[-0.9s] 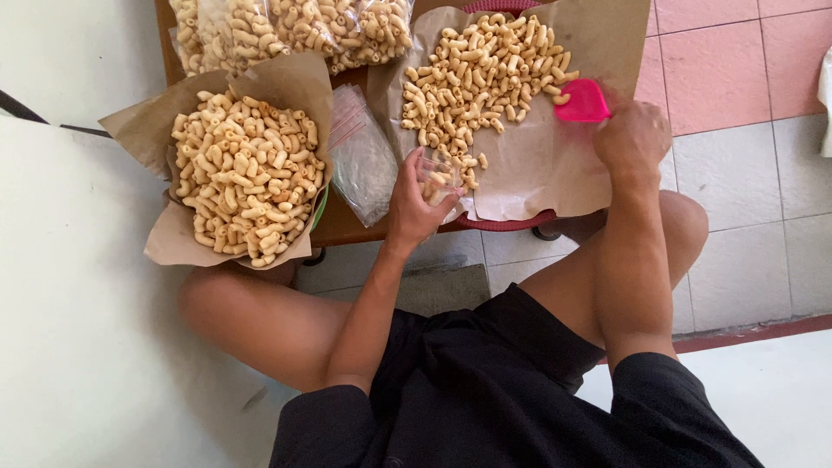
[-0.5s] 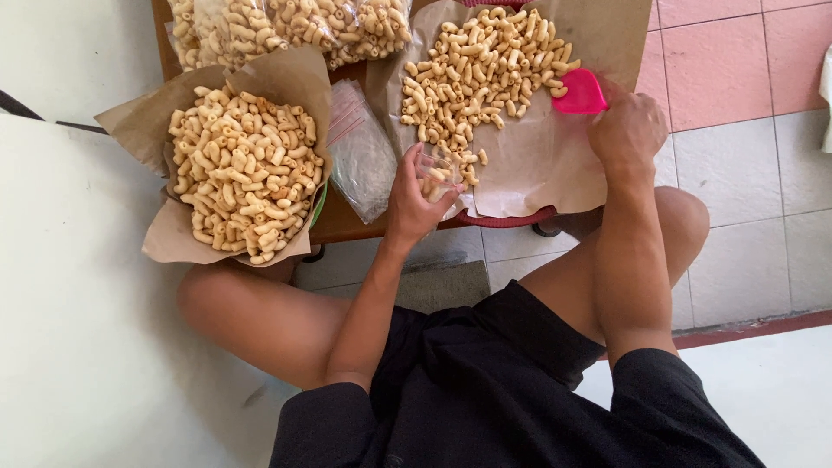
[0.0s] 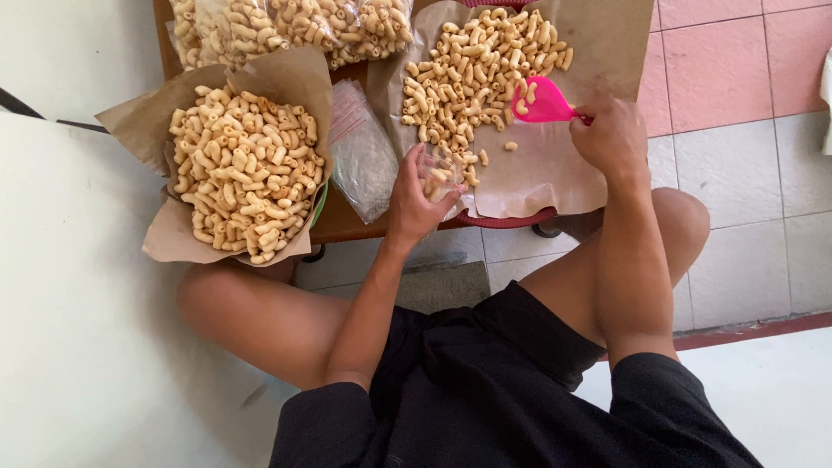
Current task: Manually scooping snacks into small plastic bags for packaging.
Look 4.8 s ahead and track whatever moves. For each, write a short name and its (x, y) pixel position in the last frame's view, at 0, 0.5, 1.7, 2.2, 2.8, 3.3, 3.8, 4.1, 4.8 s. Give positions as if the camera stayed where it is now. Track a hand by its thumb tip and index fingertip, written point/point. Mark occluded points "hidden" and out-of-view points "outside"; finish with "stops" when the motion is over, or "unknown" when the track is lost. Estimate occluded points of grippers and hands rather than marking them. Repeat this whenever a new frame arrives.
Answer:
pink plastic scoop: (545, 101) (468, 151) (556, 82) (561, 118) (510, 124) stops
small clear plastic bag: (439, 175) (443, 176) (447, 180) (421, 190) stops
left hand: (465, 193)/(424, 145) (466, 188)/(423, 144) (467, 199)/(433, 146) (443, 208)/(393, 147) (440, 184)/(408, 138) stops
right hand: (575, 121)/(573, 112) (514, 155)/(503, 147) (591, 109)/(589, 92) (596, 131)/(590, 127) (537, 138)/(538, 134) stops

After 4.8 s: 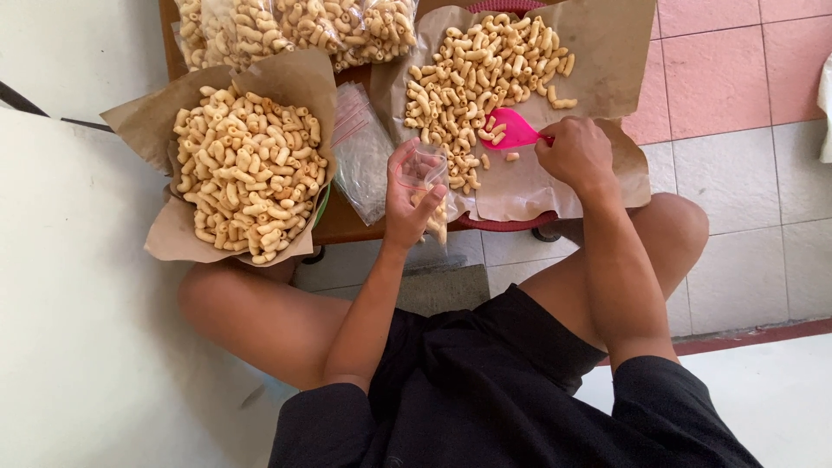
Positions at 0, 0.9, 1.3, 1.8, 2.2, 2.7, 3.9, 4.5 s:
pink plastic scoop: (512, 129) (519, 125) (521, 118) (523, 109) (490, 117) (526, 84) (500, 125) (471, 131)
small clear plastic bag: (426, 186) (427, 187) (426, 187) (436, 184) (451, 157) (451, 167) (409, 184) (447, 166)
left hand: (442, 188)/(411, 139) (441, 189)/(410, 140) (441, 189)/(409, 140) (464, 197)/(418, 141) (480, 164)/(434, 117) (475, 182)/(441, 132) (431, 185)/(387, 142) (472, 171)/(430, 127)
right hand: (541, 144)/(540, 139) (549, 139)/(548, 133) (551, 136)/(550, 128) (554, 129)/(553, 121) (531, 130)/(529, 118) (565, 112)/(565, 95) (533, 141)/(533, 132) (518, 140)/(513, 133)

